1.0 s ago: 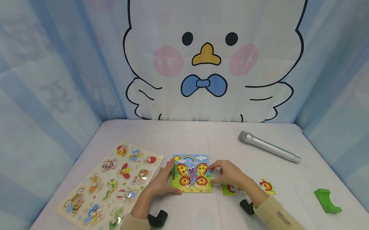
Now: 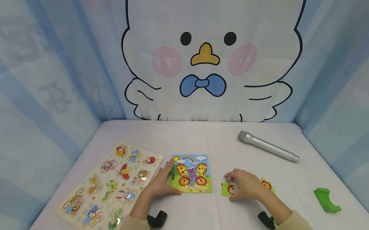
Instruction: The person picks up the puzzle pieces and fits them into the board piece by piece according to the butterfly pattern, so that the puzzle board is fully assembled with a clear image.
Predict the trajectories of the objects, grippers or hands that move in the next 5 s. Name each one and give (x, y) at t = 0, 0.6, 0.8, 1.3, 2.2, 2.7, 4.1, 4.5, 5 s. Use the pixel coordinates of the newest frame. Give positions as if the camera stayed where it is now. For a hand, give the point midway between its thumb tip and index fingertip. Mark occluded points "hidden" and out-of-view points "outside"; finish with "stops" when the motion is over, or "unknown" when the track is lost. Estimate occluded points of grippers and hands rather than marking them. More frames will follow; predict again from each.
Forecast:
green puzzle piece with red wing: (228, 189) (227, 189) (225, 188) (204, 182) (179, 182) stops
right hand: (227, 188) (228, 189) (226, 187) (205, 181) (180, 181) (179, 182) (199, 183) (219, 185) (241, 186)

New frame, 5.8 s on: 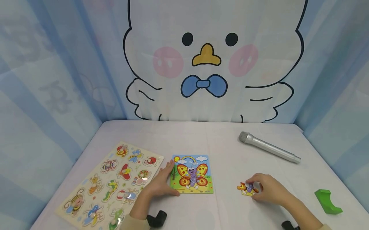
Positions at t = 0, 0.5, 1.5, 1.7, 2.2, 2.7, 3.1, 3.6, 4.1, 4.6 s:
puzzle piece with purple butterfly body: (247, 188) (240, 186) (207, 181) (199, 181) (193, 182) stops
right hand: (248, 189) (240, 186) (207, 181) (200, 182) (192, 184) (192, 183) (192, 183) (199, 178) (221, 174) (248, 175)

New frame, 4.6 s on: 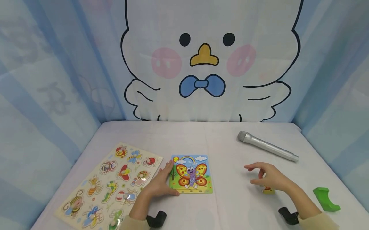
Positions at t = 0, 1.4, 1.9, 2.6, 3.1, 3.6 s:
yellow puzzle piece with red wing: (268, 190) (259, 185) (236, 181) (209, 181) (203, 182) (203, 182)
right hand: (247, 174) (258, 184) (237, 180) (212, 180) (203, 182) (203, 181)

